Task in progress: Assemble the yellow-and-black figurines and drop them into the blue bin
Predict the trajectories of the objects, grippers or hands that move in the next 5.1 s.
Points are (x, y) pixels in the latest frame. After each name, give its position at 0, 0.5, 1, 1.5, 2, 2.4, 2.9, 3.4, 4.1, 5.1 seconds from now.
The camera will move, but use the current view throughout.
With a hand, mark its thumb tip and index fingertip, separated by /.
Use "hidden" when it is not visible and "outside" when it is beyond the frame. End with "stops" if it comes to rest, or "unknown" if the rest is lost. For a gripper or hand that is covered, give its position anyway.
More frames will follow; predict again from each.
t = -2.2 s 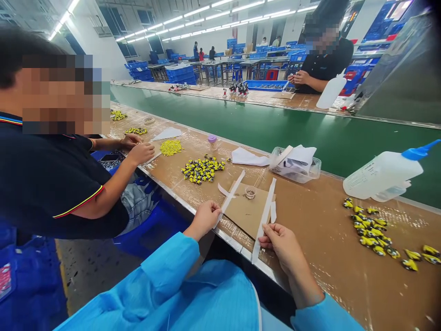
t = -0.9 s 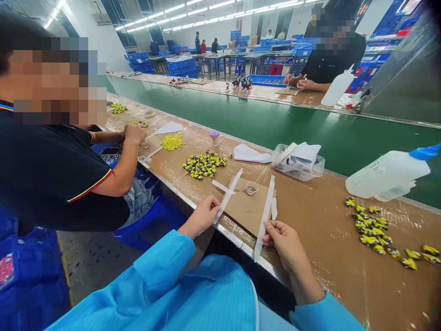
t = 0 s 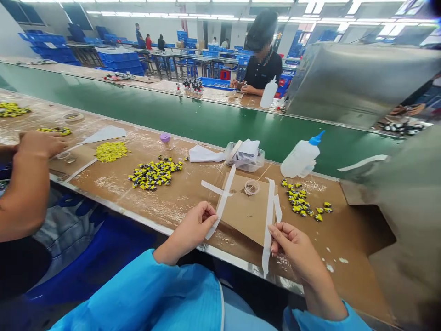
cardboard square with white tape strips and small glue cup: (247, 209) (248, 220) (247, 220) (246, 221) stops
left hand: (216, 216)/(215, 217) (222, 226)/(219, 221) (221, 232)/(219, 220) (220, 240)/(217, 231) (234, 222)/(240, 208) (236, 222)/(241, 209) (233, 221)/(240, 204) (232, 222)/(239, 203) (232, 224)/(240, 205) (231, 216)/(243, 180)
right hand: (268, 227)/(269, 234) (266, 234)/(269, 243) (265, 235)/(268, 242) (267, 236)/(269, 243) (268, 238)/(271, 246) (270, 240)/(274, 249) (270, 240)/(274, 249) (270, 240)/(274, 249) (270, 241)/(273, 250) (261, 198)/(265, 184)

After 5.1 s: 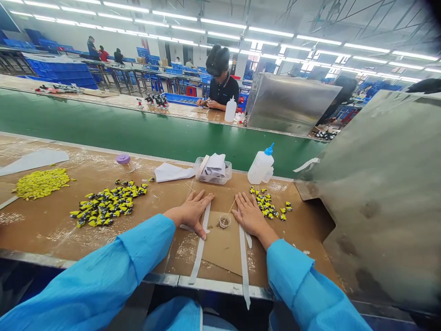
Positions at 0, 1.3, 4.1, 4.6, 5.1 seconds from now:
left hand: (206, 235)/(216, 195) (194, 283)/(210, 231) unknown
right hand: (234, 209)/(237, 195) (245, 303)/(239, 249) (266, 226)/(263, 214) (291, 212)/(284, 202) (287, 223)/(284, 216)

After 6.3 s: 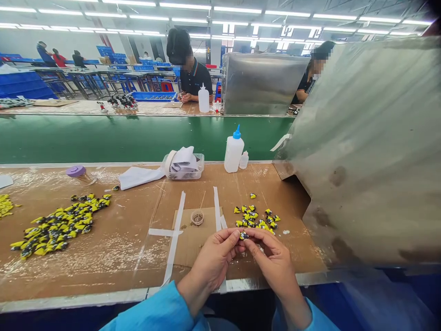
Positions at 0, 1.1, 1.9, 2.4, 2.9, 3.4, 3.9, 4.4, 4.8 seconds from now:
yellow-and-black figurine: (243, 235) (243, 239) (245, 239) (242, 200) (241, 175) stops
yellow-and-black figurine: (253, 196) (253, 196) (253, 196) (253, 196) (250, 197) (249, 211) (250, 214) stops
left hand: (243, 232)/(248, 231) (241, 234)/(248, 236) (245, 237)/(249, 237) (233, 193)/(236, 189) (241, 199)/(241, 194) (251, 211)/(251, 208) (249, 217)/(251, 207) (248, 216)/(255, 210) (250, 219)/(253, 210)
right hand: (249, 242)/(244, 233) (250, 249)/(248, 246) (250, 251)/(248, 247) (257, 199)/(255, 193) (250, 198)/(251, 195) (251, 215)/(248, 208) (255, 222)/(254, 208) stops

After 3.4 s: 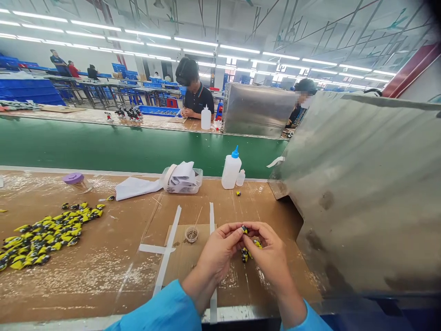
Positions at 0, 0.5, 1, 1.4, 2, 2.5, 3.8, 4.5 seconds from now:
yellow-and-black figurine: (245, 230) (245, 234) (244, 235) (244, 237) (230, 239) hidden hidden hidden
left hand: (247, 230)/(246, 227) (245, 237)/(246, 226) (244, 235)/(250, 229) (245, 239)/(249, 229) (234, 243)/(234, 234) (234, 240)/(233, 235) (239, 246)/(246, 246) (235, 245)/(234, 248)
right hand: (246, 234)/(243, 227) (250, 242)/(250, 227) (249, 243)/(251, 228) (250, 244)/(250, 230) (263, 230)/(258, 225) (250, 230)/(248, 228) (242, 252)/(246, 235) (242, 237)/(239, 231)

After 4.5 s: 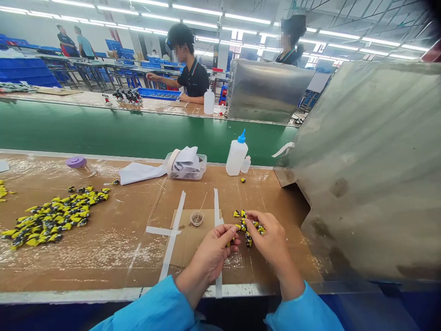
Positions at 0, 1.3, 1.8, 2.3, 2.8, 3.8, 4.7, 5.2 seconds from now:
yellow-and-black figurine: hidden (239, 234) (240, 236) (237, 228) (245, 183) stops
left hand: (240, 229)/(239, 232) (239, 232)/(237, 236) (241, 234)/(241, 234) (236, 229)/(236, 232) (226, 228)/(227, 231) (234, 230)/(233, 232) (234, 229)/(239, 238) (234, 231)/(238, 236)
right hand: (247, 222)/(244, 216) (244, 237)/(241, 215) (245, 235)/(237, 220) (239, 229)/(234, 217) (245, 203)/(243, 200) (238, 235)/(234, 232) (239, 242)/(236, 242) (247, 230)/(245, 233)

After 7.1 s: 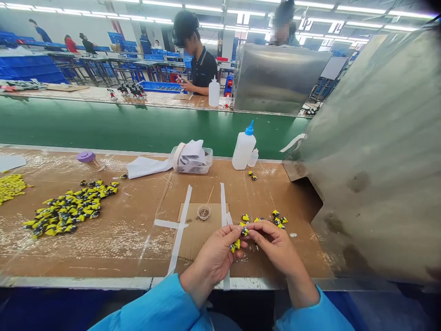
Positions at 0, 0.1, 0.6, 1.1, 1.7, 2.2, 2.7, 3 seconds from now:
yellow-and-black figurine: (244, 230) (244, 230) (246, 231) (247, 232) (234, 233) hidden hidden hidden
yellow-and-black figurine: hidden hidden hidden hidden (245, 218) (243, 224) (243, 225) (242, 227)
left hand: (244, 228)/(245, 233) (245, 227)/(245, 232) (246, 230)/(247, 233) (247, 231)/(247, 234) (238, 223)/(238, 226) (233, 220)/(232, 223) (238, 225)/(240, 228) (242, 227)/(244, 233)
right hand: (251, 232)/(245, 230) (251, 231)/(245, 230) (252, 231)/(244, 227) (253, 232)/(245, 229) (245, 219)/(246, 219) (245, 221)/(245, 218) (246, 229)/(245, 217) (246, 232)/(244, 215)

